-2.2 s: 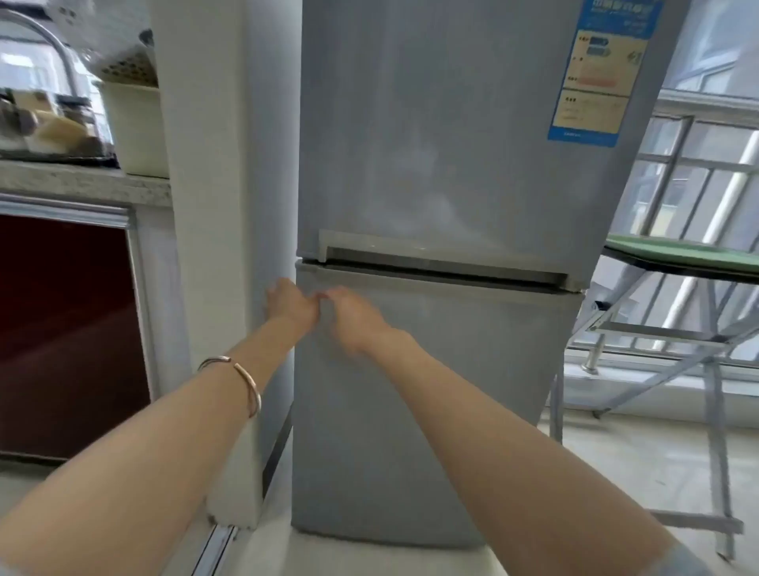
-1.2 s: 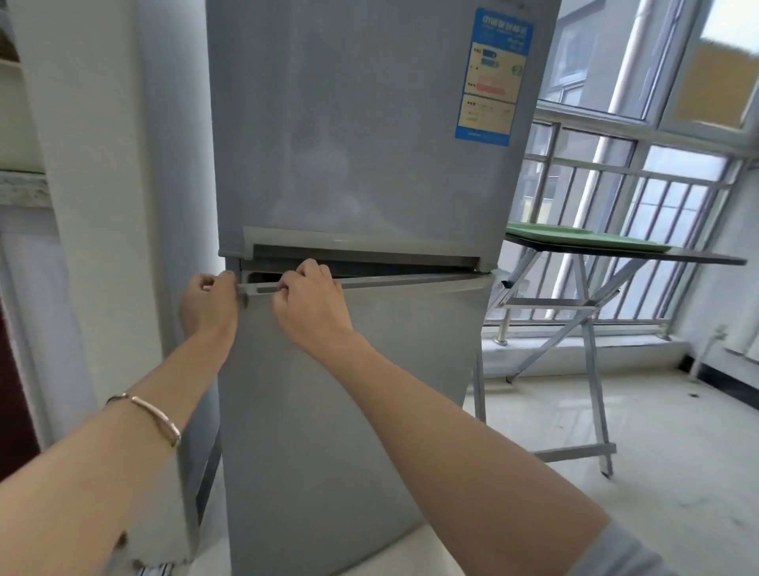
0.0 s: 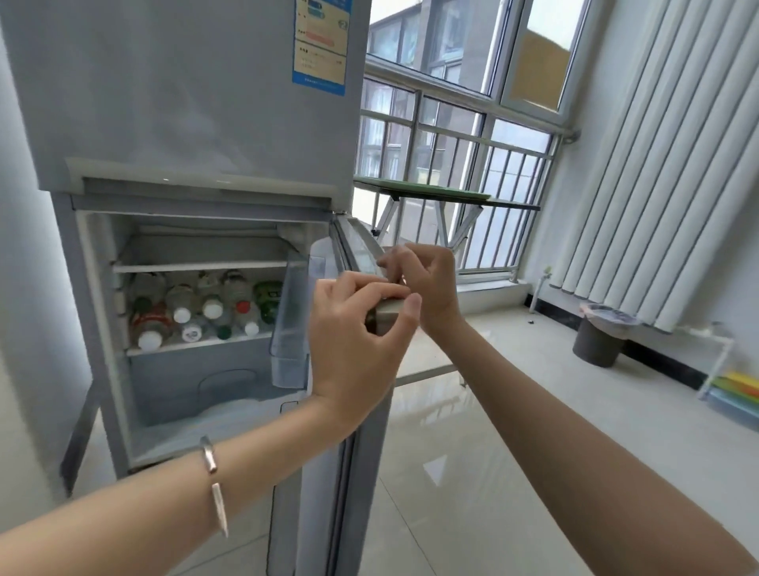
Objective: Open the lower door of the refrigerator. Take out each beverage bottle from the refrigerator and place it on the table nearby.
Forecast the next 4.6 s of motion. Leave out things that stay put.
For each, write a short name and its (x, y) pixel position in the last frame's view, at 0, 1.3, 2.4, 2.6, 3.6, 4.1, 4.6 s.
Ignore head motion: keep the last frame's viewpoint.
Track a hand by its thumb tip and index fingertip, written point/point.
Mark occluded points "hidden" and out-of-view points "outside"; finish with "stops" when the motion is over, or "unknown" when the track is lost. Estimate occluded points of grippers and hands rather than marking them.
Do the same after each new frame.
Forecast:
gray lower refrigerator door: (344, 416) (411, 370) (355, 316) stops
pale tea bottle with white cap and green neck band: (210, 293) hidden (207, 290) (208, 295) (312, 203) (390, 50) (417, 73)
left hand: (413, 295)/(409, 292) (472, 278)/(490, 271) (201, 330)/(208, 319) (202, 329)/(202, 315) (342, 223)/(326, 205) (424, 86)/(414, 84) (403, 110)/(406, 111)
right hand: (398, 251)/(390, 283) (484, 275)/(480, 259) (206, 314)/(217, 298) (203, 313)/(220, 285) (334, 158)/(346, 138) (389, 125)/(435, 92) (413, 112)/(418, 106)

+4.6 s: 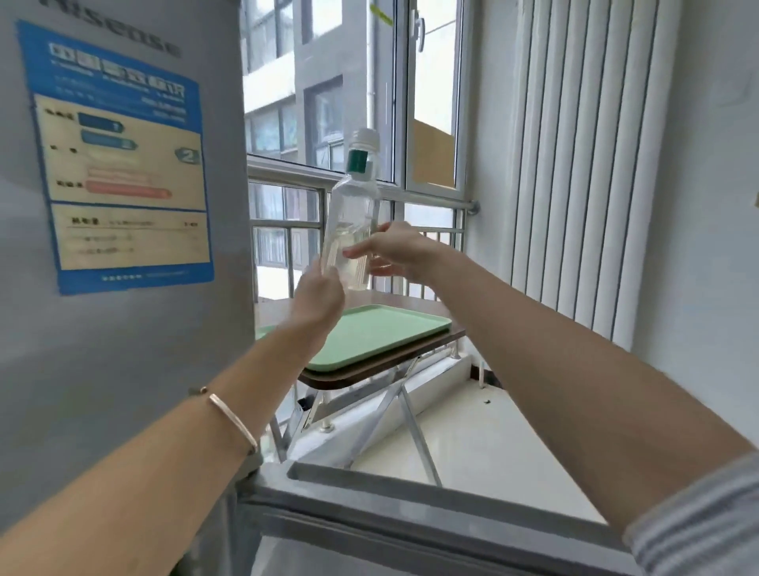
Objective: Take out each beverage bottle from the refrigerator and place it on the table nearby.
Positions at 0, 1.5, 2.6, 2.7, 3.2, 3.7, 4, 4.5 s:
pale tea bottle with white cap and green neck band: (352, 217) (283, 284) hidden hidden hidden hidden hidden hidden
left hand: (328, 260)/(330, 253) (308, 326)/(287, 320) outside outside outside outside outside outside
right hand: (345, 259)/(350, 248) (299, 325)/(285, 299) outside outside outside outside outside outside/(108, 574)

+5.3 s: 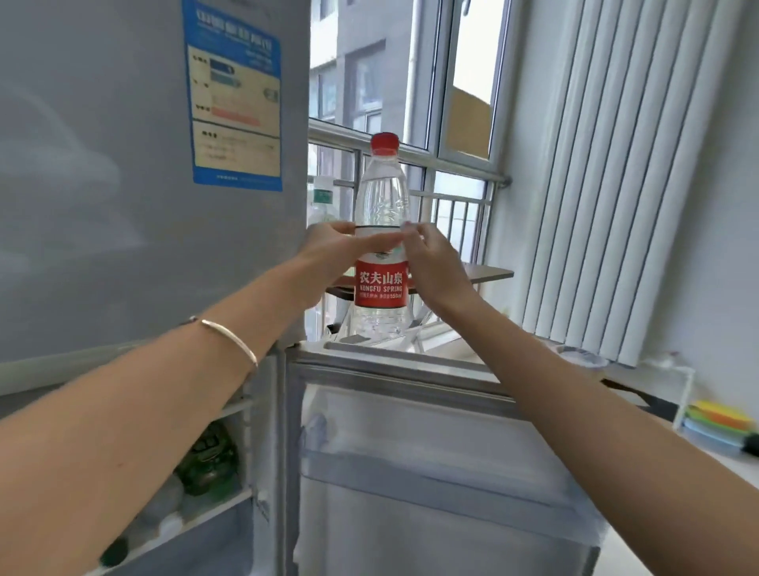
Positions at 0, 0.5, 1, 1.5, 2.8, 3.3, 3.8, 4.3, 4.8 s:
red-capped Nongfu Spring water bottle: (382, 241) (401, 181) (379, 209) (347, 217) stops
green plum tea bottle: (208, 457) (208, 457) (208, 457) (208, 457) (208, 457) (208, 457) (203, 458) (204, 479) (197, 513)
left hand: (404, 235)/(372, 236) (427, 182)/(403, 191) (359, 241)/(353, 239) (350, 255)/(339, 254) (265, 385)/(270, 373) (184, 522)/(190, 508) (154, 563)/(154, 542) (190, 482)/(195, 479) (171, 480)/(190, 478)
right hand: (403, 221)/(397, 234) (387, 222)/(411, 185) (360, 234)/(383, 221) (345, 249)/(351, 242) (262, 374)/(267, 386) (189, 501)/(187, 506) (213, 489)/(229, 473) (209, 436)/(221, 423) (180, 435)/(191, 417)

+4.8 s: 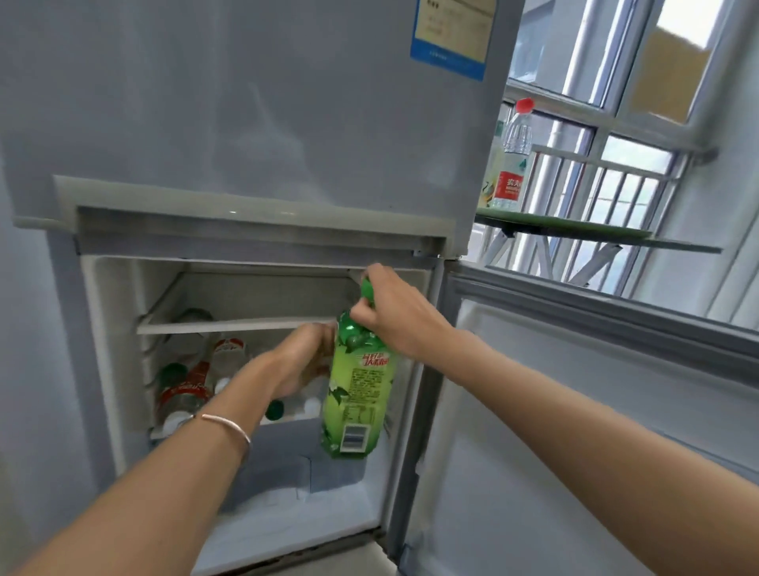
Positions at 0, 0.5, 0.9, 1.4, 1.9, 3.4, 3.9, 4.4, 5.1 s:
green plum tea bottle: (358, 378) (446, 281) (546, 168) (588, 113) (558, 166) (542, 167) stops
white-capped Wahaha water bottle: (312, 398) (312, 398) (312, 398) (312, 398) (312, 398) (312, 398) (312, 398) (312, 398) (327, 364)
left hand: (338, 348)/(355, 348) (468, 249)/(470, 263) (615, 113)/(528, 114) (628, 89)/(557, 82) (550, 161)/(546, 175) (556, 167)/(570, 173) (479, 222)/(486, 232) (330, 370)/(332, 381) (308, 390)/(309, 371)
right hand: (355, 303)/(363, 294) (467, 166)/(459, 155) (610, 76)/(614, 75) (566, 144)/(588, 143) (539, 183)/(579, 172) (558, 179)/(564, 182) (449, 246)/(458, 237) (315, 384)/(325, 388) (327, 354)/(339, 351)

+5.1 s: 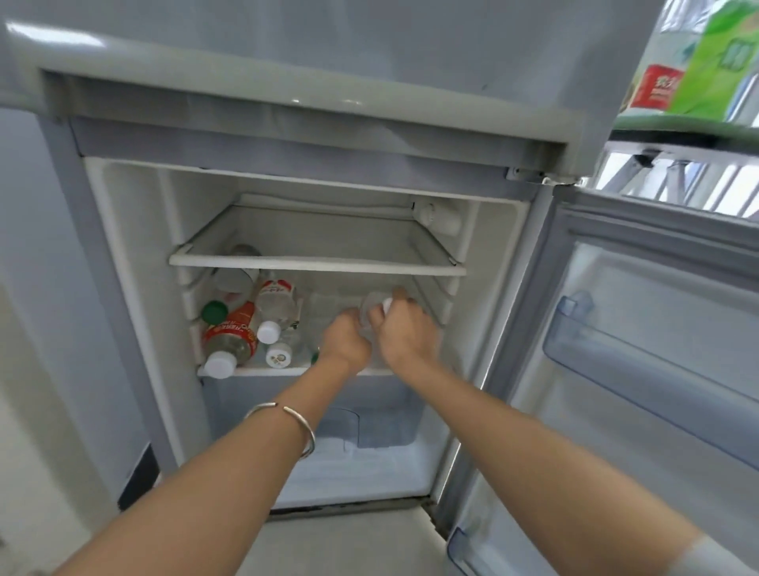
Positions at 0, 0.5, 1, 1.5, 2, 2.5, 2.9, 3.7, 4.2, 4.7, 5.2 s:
white-capped Wahaha water bottle: (376, 315) (432, 328) (537, 258) (600, 192) outside outside outside outside outside stops
left hand: (357, 344)/(360, 322) (409, 358)/(432, 310) (528, 270)/(546, 228) (577, 180)/(613, 157) outside outside outside (716, 127)/(712, 128) (705, 124)/(712, 100) (703, 128)/(714, 88) (707, 128)/(703, 92)
right hand: (382, 304)/(396, 303) (425, 228)/(443, 233) (573, 92)/(585, 61) (575, 171)/(685, 45) outside outside outside (733, 106)/outside (748, 50)/outside (755, 77)/outside (722, 96)/(757, 87)

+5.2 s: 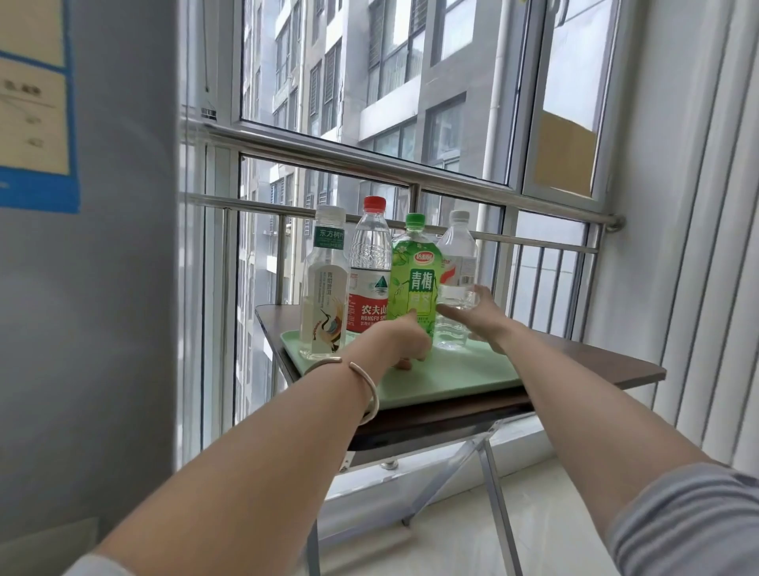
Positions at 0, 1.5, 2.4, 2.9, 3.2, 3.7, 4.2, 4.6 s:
left hand: (417, 352)/(414, 308) (429, 325)/(434, 330) outside outside outside outside unknown
right hand: (433, 308)/(466, 290) (444, 312)/(446, 318) outside outside outside outside outside outside

